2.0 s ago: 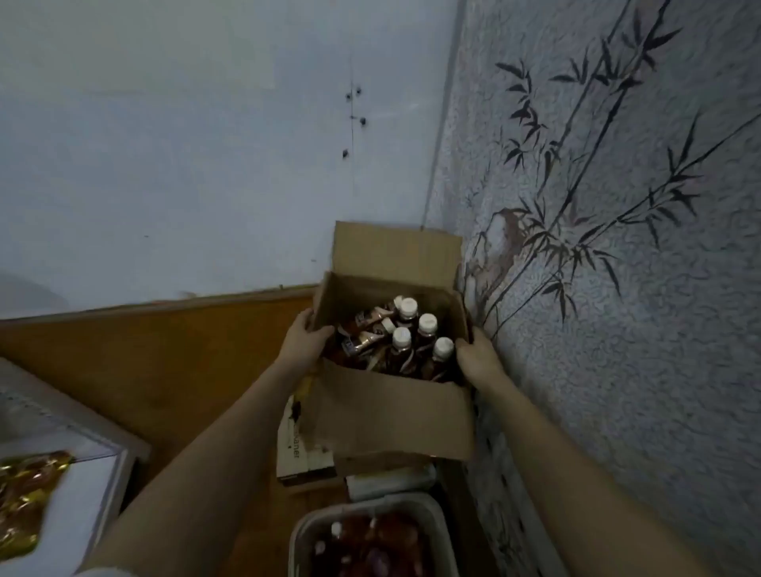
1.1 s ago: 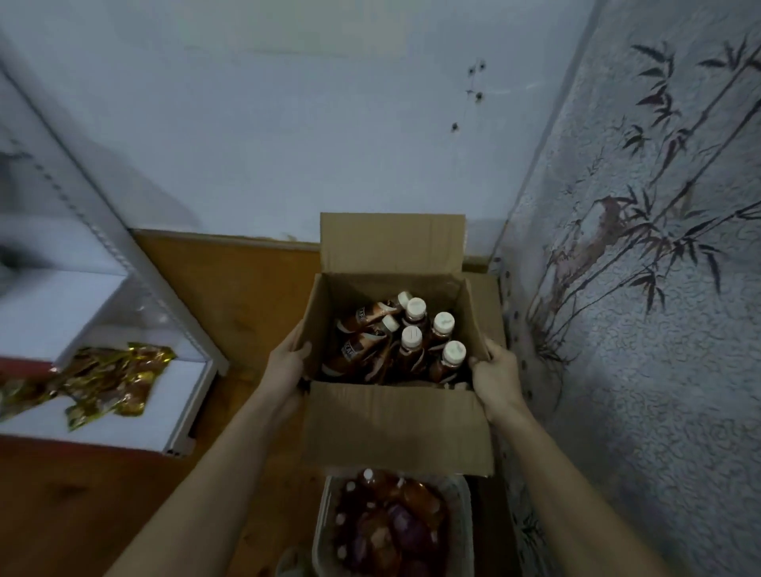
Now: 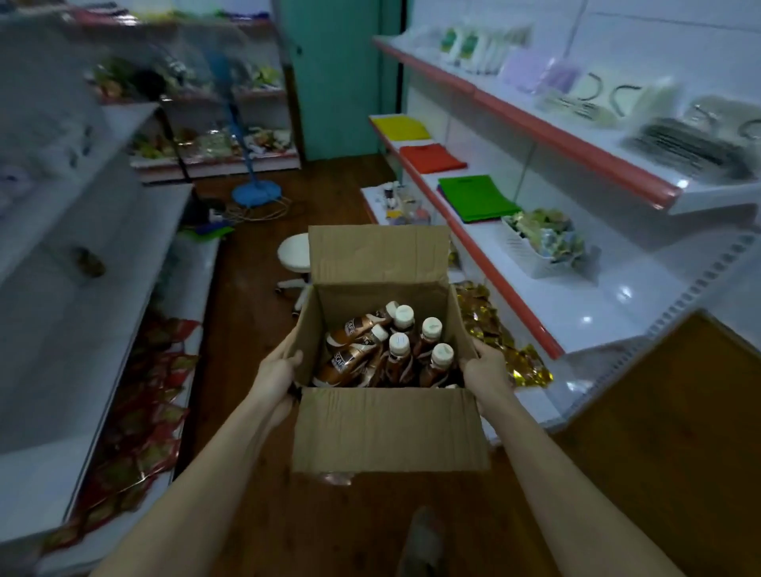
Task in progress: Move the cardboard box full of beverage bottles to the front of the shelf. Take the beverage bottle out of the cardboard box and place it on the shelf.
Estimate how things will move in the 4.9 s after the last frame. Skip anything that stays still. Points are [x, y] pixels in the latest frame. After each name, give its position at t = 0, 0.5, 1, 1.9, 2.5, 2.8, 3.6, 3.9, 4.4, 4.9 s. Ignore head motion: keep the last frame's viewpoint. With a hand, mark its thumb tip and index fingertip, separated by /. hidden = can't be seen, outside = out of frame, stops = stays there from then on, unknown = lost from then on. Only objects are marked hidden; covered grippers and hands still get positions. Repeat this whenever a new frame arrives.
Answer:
open cardboard box: [384, 349] [316, 234] [269, 179] [194, 169] [191, 192] [205, 222] [226, 256] [228, 274] [225, 285] [231, 284]
left hand: [302, 353]/[305, 324] [255, 256]/[247, 244] [224, 193]/[219, 187] [166, 189]/[159, 185] [181, 207]/[172, 208] [204, 241]/[193, 242] [226, 274]/[216, 273] [231, 290]/[222, 292] [230, 296]/[222, 300] [227, 270]/[220, 271]
right hand: [458, 354]/[443, 338] [360, 226]/[350, 212] [302, 172]/[296, 164] [223, 162]/[209, 152] [213, 180]/[201, 182] [218, 208]/[208, 211] [235, 244]/[226, 246] [236, 261]/[229, 263] [233, 271]/[227, 275] [225, 262]/[222, 263]

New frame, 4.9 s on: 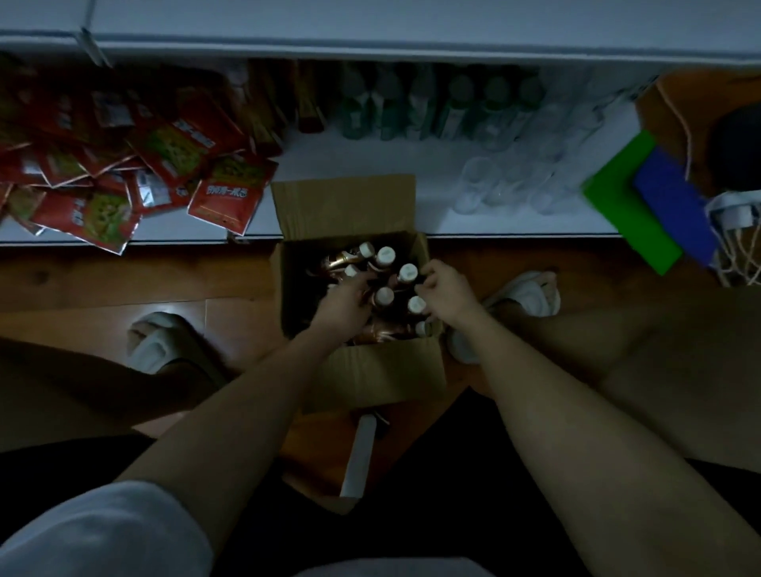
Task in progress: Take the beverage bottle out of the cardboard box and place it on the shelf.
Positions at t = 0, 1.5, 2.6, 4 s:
brown Nescafe bottle with white cap: [382, 302] [330, 225] outside outside
brown Nescafe bottle with white cap: [413, 309] [415, 220] outside outside
left hand: [372, 301]/[379, 277] [331, 176]/[338, 158] outside outside
right hand: [416, 288]/[416, 279] [417, 173]/[424, 141] outside outside

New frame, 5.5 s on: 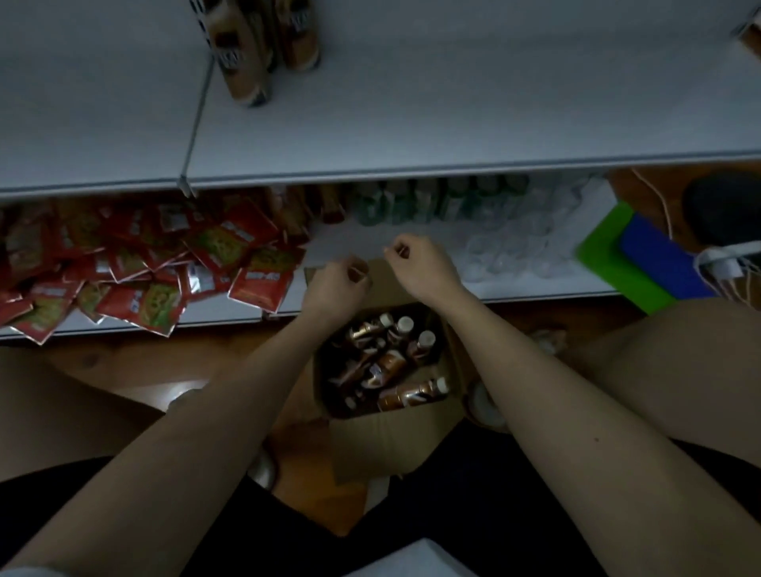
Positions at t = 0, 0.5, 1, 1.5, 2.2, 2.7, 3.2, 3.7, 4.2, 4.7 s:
brown Nescafe bottle with white cap: [400, 332] [402, 329] [403, 331] [393, 321] [357, 240] [331, 85] [300, 18] [290, 28] [289, 35] [285, 29]
brown Nescafe bottle with white cap: [421, 347] [423, 344] [423, 350] [426, 331] [426, 231] [417, 96] outside outside outside outside
left hand: [366, 278]/[368, 272] [400, 335]/[400, 314] [412, 335]/[410, 319] [404, 311]/[395, 296] [363, 198]/[370, 171] [332, 2]/outside outside outside outside outside
right hand: [385, 247]/[395, 267] [417, 339]/[425, 319] [426, 348]/[419, 333] [421, 327]/[427, 309] [435, 177]/[428, 162] outside outside outside outside outside

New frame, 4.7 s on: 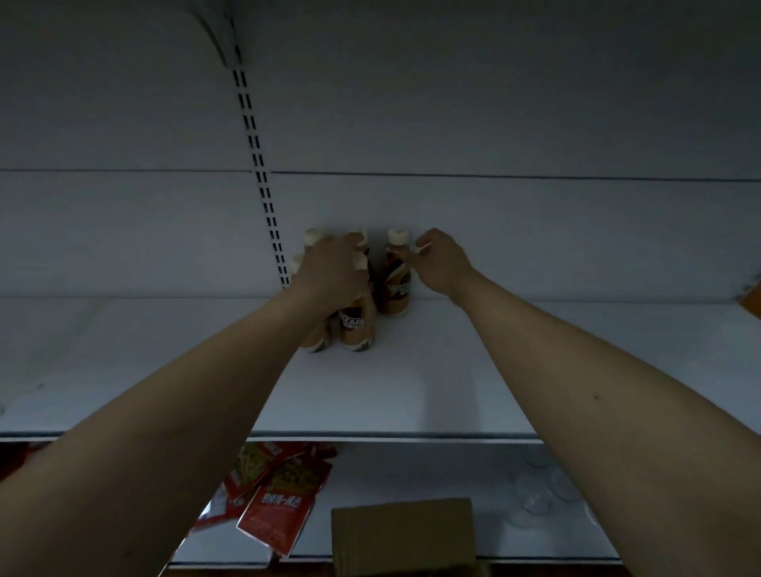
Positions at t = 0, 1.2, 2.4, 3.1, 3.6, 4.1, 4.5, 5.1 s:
brown Nescafe bottle with white cap: [396, 276] [402, 294] stops
brown Nescafe bottle with white cap: outside outside outside outside [410, 573] [424, 504] [436, 381] [419, 311]
brown Nescafe bottle with white cap: outside outside outside outside outside [511, 550] [522, 408] [474, 295]
left hand: [365, 270]/[360, 235] [409, 558]/[414, 547] outside outside [410, 525]/[408, 512] [428, 452]/[440, 438] [451, 318]/[452, 311] [420, 272]/[428, 256]
right hand: [398, 248]/[416, 247] [432, 540]/[449, 563] outside outside [481, 562]/[486, 550] [499, 481]/[518, 476] [501, 326]/[537, 332] [451, 237]/[482, 243]

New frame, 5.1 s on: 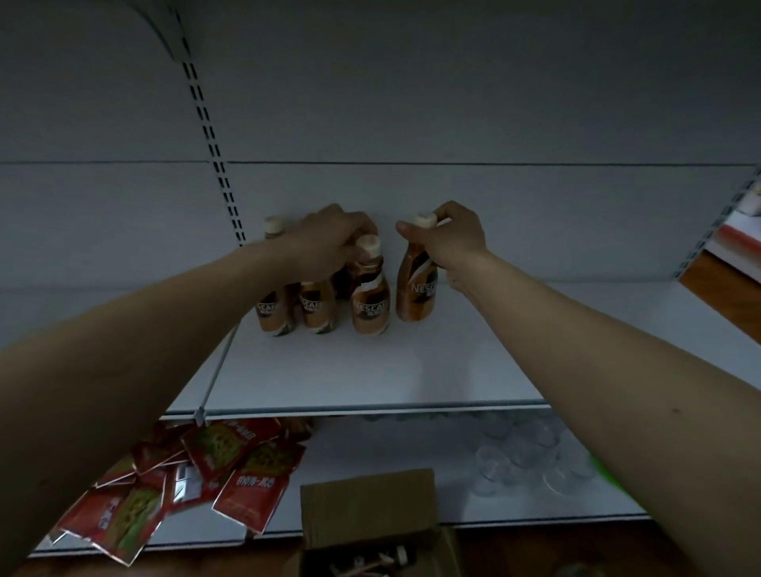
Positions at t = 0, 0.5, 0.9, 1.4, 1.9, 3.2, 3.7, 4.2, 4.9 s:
brown Nescafe bottle with white cap: [417, 274] [395, 265] [391, 262] [392, 263] [391, 250] stops
left hand: [366, 253]/[375, 238] [353, 250]/[361, 237] [352, 247]/[360, 235] [364, 251]/[366, 227] [372, 225]/[367, 217] [364, 567]/[360, 574] outside outside outside
right hand: [394, 220]/[424, 225] [378, 228]/[407, 225] [372, 223]/[397, 224] [374, 224]/[402, 224] [410, 219]/[414, 240] [392, 551]/[389, 558] [390, 555]/[385, 557] [391, 552]/[392, 558] [407, 553]/[406, 552]

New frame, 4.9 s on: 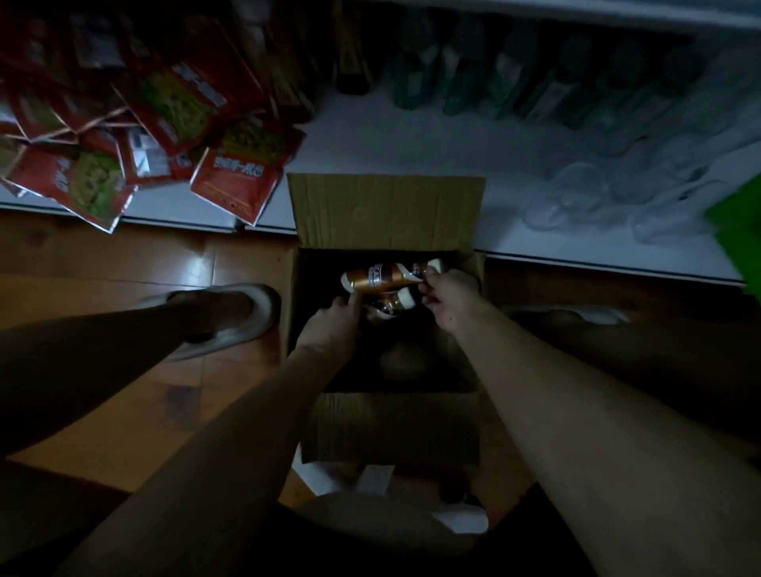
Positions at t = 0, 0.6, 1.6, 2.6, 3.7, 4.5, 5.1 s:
brown Nescafe bottle with white cap: [378, 308] [392, 233] hidden outside outside outside outside
brown Nescafe bottle with white cap: [389, 276] [482, 270] hidden hidden outside hidden hidden
left hand: [360, 334]/[358, 288] [408, 300]/[380, 222] unknown
right hand: [425, 271]/[424, 270] [528, 192]/[520, 167] unknown

